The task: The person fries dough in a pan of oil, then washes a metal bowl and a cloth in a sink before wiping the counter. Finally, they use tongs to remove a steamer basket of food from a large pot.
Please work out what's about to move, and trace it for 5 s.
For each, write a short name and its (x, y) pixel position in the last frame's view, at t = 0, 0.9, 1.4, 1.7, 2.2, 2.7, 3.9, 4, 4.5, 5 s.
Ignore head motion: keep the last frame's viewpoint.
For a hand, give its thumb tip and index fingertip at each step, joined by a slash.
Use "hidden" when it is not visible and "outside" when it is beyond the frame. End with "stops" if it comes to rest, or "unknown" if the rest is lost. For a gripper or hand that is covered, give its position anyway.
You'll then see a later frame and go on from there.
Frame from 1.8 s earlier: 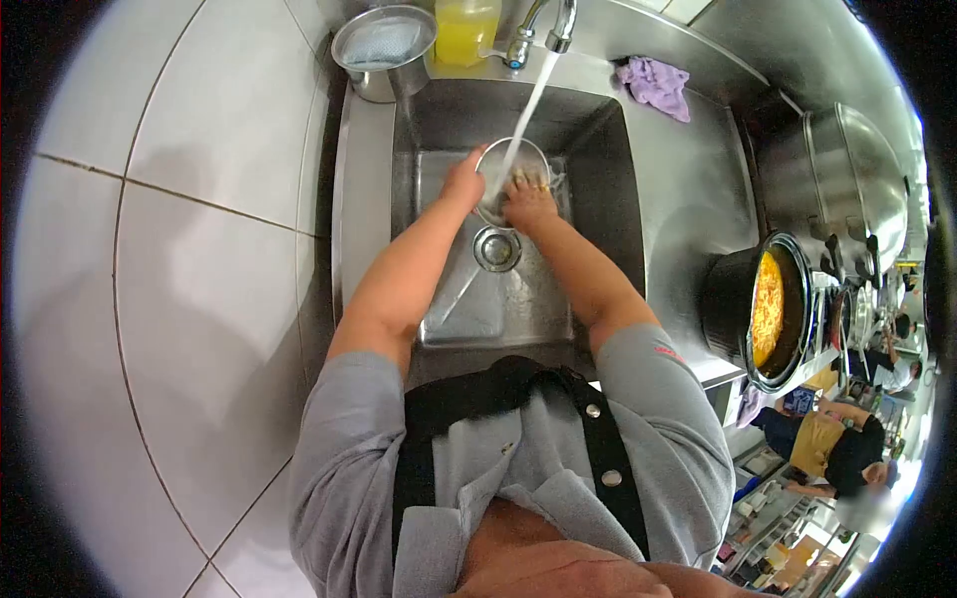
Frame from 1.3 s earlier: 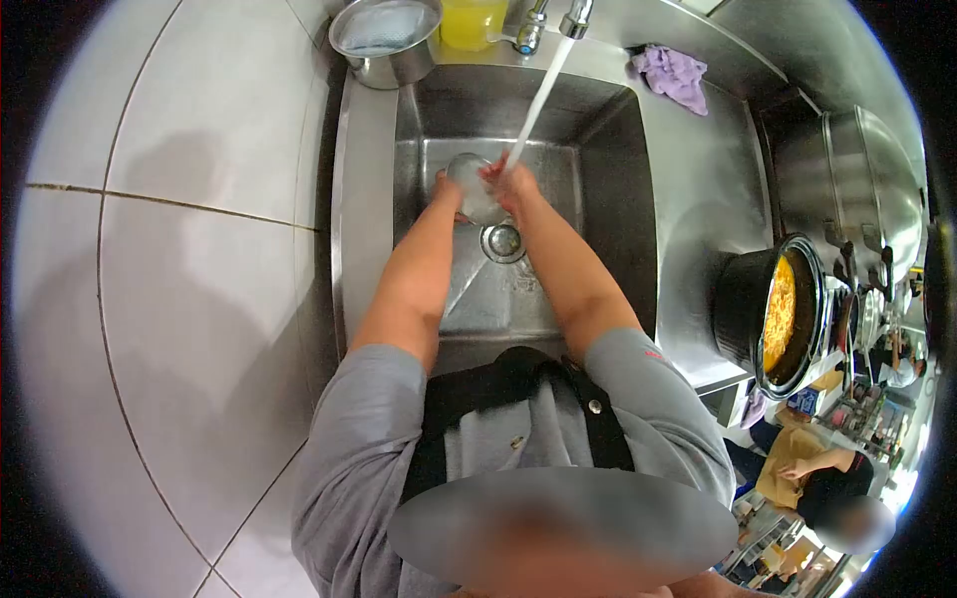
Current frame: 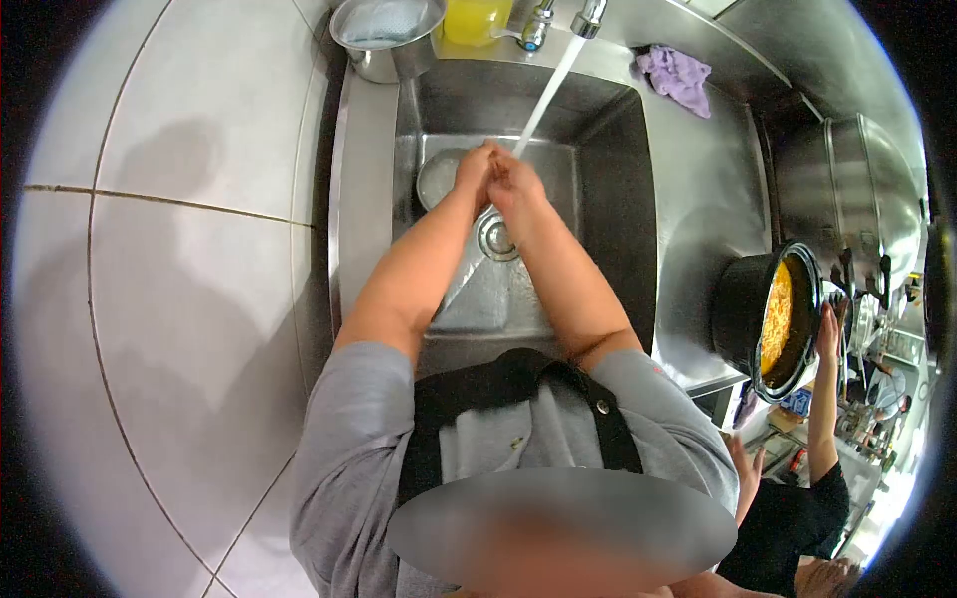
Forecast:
left hand: (490, 140)/(500, 151) (501, 167)/(483, 153) (491, 143)/(505, 154) (526, 159)/(541, 170) (522, 168)/(518, 174) (509, 153)/(521, 160) (513, 158)/(516, 172) (515, 160)/(516, 175) (437, 185)/(422, 186) (504, 167)/(515, 142)
right hand: (504, 148)/(491, 144) (489, 189)/(479, 160) (496, 166)/(489, 159) (537, 141)/(547, 134) (509, 168)/(527, 150) (507, 144)/(508, 141) (519, 156)/(522, 142) (519, 153)/(522, 139) (475, 170)/(472, 168) (380, 35)/(385, 2)

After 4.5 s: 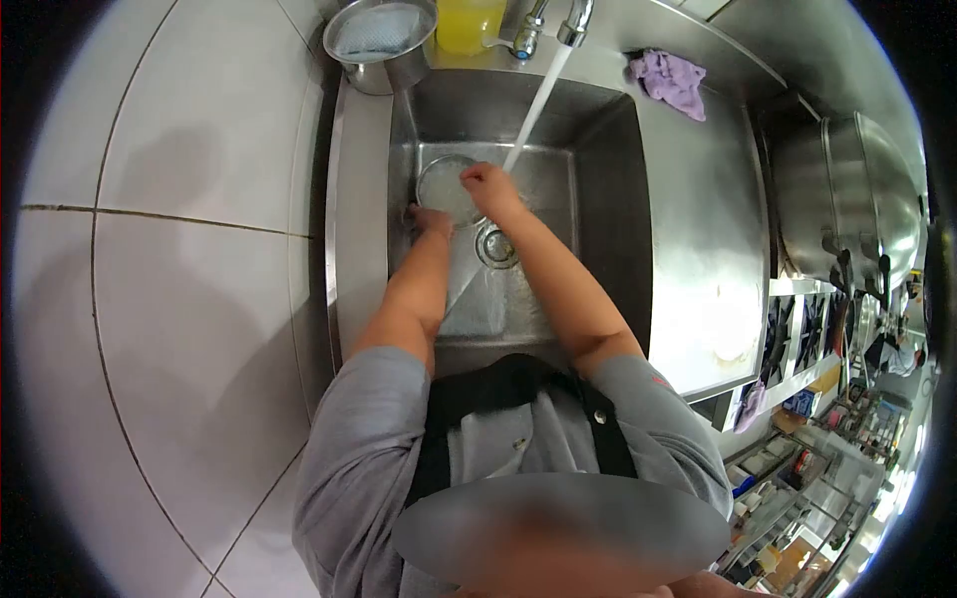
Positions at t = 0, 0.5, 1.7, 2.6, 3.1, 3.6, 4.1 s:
small steel bowl: (450, 190) hidden (509, 200) (473, 183) (488, 195) (456, 192) (489, 195)
pale blue sponge: (377, 31) (371, 34) (551, 174) (502, 203) (473, 164) (434, 114) (392, 30)
left hand: (434, 194)/(420, 195) (499, 176)/(510, 151) (480, 197)/(477, 182) (473, 195)/(482, 202) (495, 204)/(497, 217) (456, 202)/(449, 197) (465, 187)/(463, 162)
right hand: (469, 180)/(467, 178) (373, 47)/(377, 13) (532, 197)/(525, 186) (483, 215)/(515, 200) (500, 162)/(509, 152) (430, 145)/(453, 107) (442, 90)/(456, 72)

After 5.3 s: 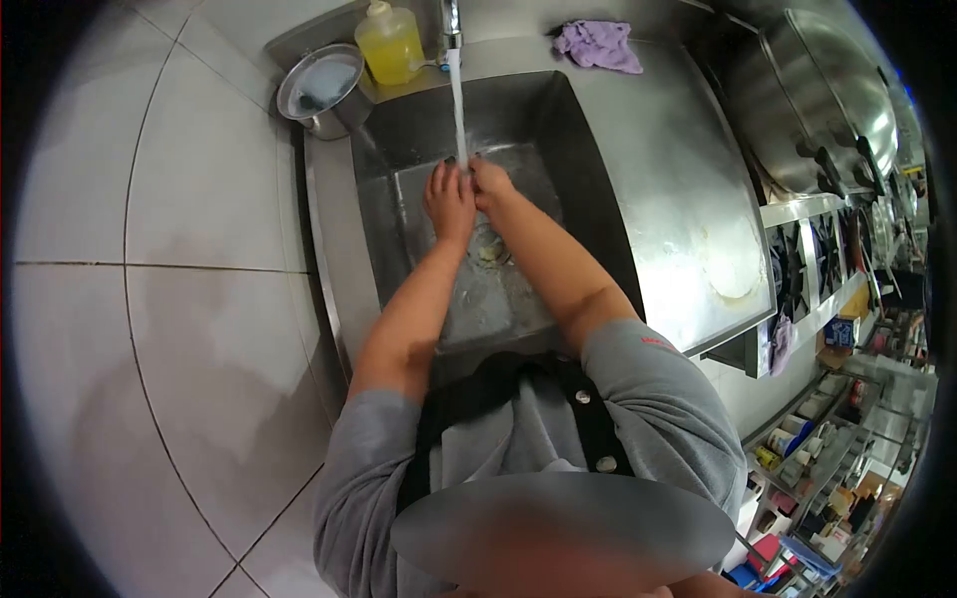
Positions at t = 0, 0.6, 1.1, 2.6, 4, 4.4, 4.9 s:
small steel bowl: (459, 191) (481, 193) (467, 185) (455, 204) (514, 316) (508, 305) (511, 308)
purple cleaning cloth: (598, 45) (598, 45) (598, 45) (598, 45) (598, 45) (584, 39) (579, 47)
left hand: (470, 182)/(455, 164) (445, 184)/(445, 174) (441, 159)/(445, 148) (400, 227)/(408, 223) (503, 344)/(496, 343) stops
right hand: (471, 157)/(460, 161) (450, 150)/(445, 147) (451, 141)/(446, 139) (502, 201)/(479, 173) (651, 94)/(642, 79) (557, 24)/(605, 28) (575, 55)/(589, 38)

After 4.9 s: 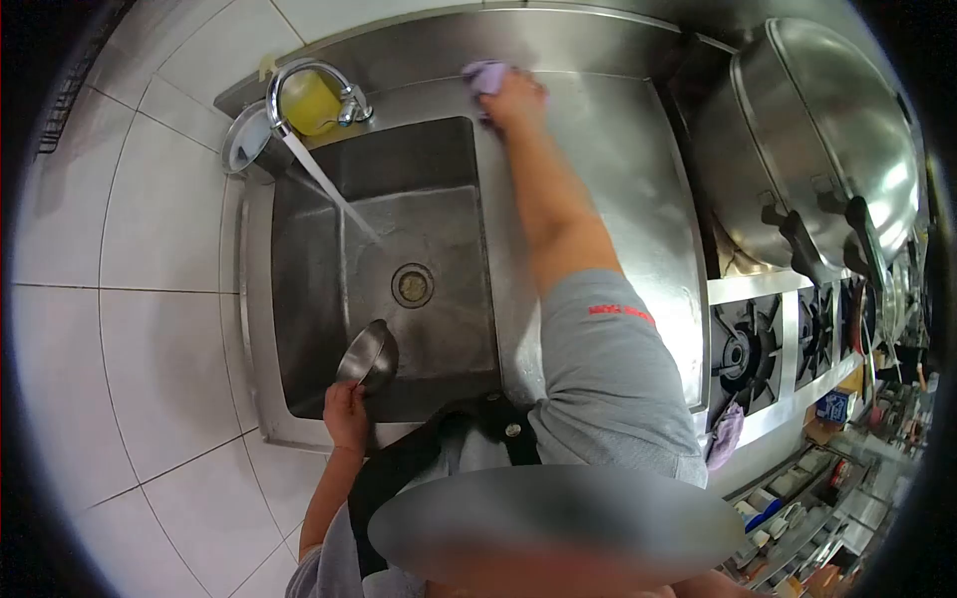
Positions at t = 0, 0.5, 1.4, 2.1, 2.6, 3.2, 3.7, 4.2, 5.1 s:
small steel bowl: (369, 357) (387, 373) (301, 334) (341, 371) (338, 331) (294, 342) (256, 324) (172, 311) (647, 304)
purple cleaning cloth: (498, 87) (670, 262) (420, 389) (572, 273) (457, 154) (448, 420) (248, 370) (340, 386) (619, 394)
left hand: (358, 389)/(354, 387) (363, 389)/(360, 386) (276, 354)/(276, 347) (320, 392)/(319, 389) (303, 356)/(314, 352) (274, 359)/(280, 349) (234, 347)/(237, 330) (169, 365)/(177, 352) (604, 319)/(619, 317)
right hand: (487, 98)/(510, 76) (661, 286)/(695, 255) (441, 395)/(445, 376) (572, 258)/(630, 239) (464, 150)/(460, 116) (480, 454)/(446, 428) (250, 386)/(229, 370) (246, 241)/(247, 224) (629, 416)/(639, 374)

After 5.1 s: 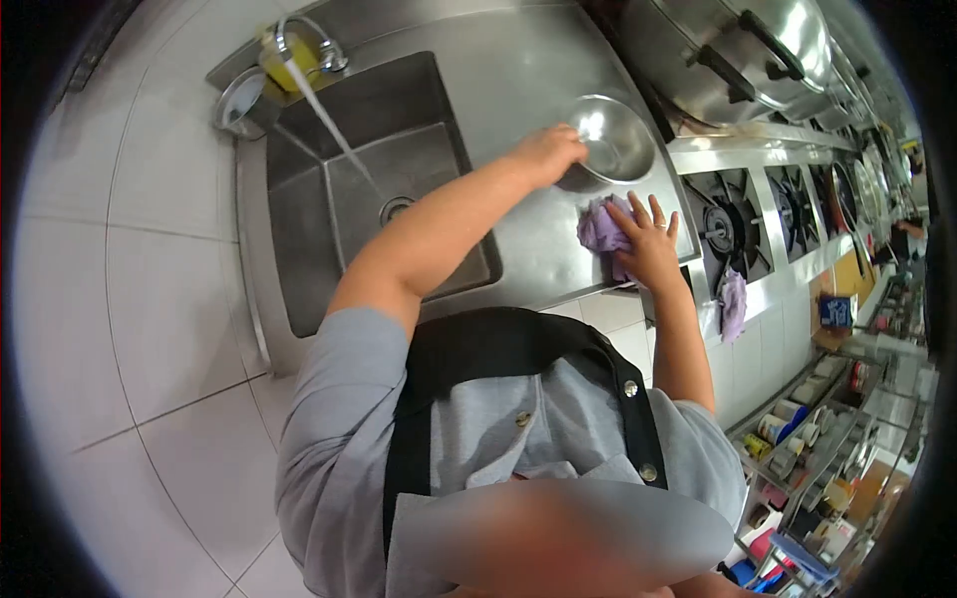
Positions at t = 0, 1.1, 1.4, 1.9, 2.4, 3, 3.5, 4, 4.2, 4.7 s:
small steel bowl: (606, 141) (597, 120) stops
purple cleaning cloth: (607, 229) (329, 158) (333, 151) (332, 153) (341, 157) (326, 161) (334, 146) (346, 162) (363, 168) (340, 171)
left hand: (572, 161)/(585, 157) (317, 150)/(317, 143) (330, 137)/(333, 128) (315, 111)/(318, 109) (322, 168)/(313, 158) (329, 121)/(329, 118) (312, 129)/(331, 131) (353, 154)/(367, 151) (352, 148)/(364, 146) (348, 150)/(357, 152)
right hand: (625, 255)/(619, 204) (332, 131)/(326, 124) (340, 121)/(332, 113) (332, 129)/(328, 117) (332, 112)/(337, 103) (318, 114)/(315, 105) (332, 148)/(337, 137) (331, 161)/(341, 156) (350, 134)/(364, 136) (317, 181)/(327, 170)

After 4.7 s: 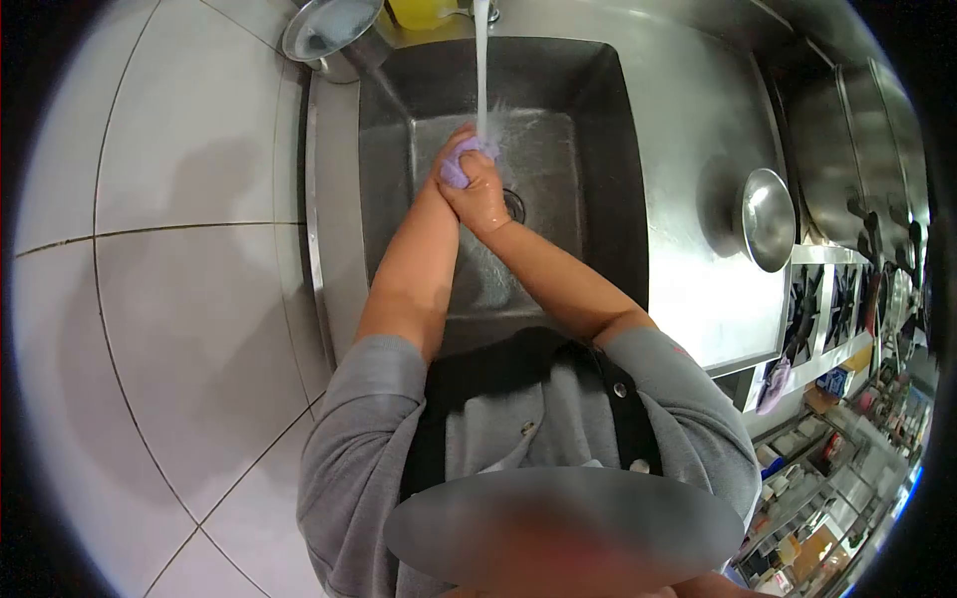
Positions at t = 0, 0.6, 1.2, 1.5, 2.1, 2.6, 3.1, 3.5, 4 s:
purple cleaning cloth: (467, 161) (489, 161) (465, 133) (477, 144) (496, 183) (564, 270) (539, 224) (578, 286) (677, 294)
left hand: (474, 131)/(484, 135) (475, 135)/(471, 122) (452, 96)/(442, 82) (453, 99)/(466, 114) (456, 162)/(510, 166) (578, 282)/(583, 286) (572, 248)/(565, 227) (574, 292)/(573, 268) (602, 310)/(631, 290)
right hand: (441, 175)/(457, 161) (495, 150)/(503, 122) (472, 158)/(479, 133) (470, 149)/(478, 115) (498, 202)/(511, 169) (552, 243)/(548, 229) (533, 232)/(530, 217) (576, 263)/(584, 237) (741, 291)/(742, 277)

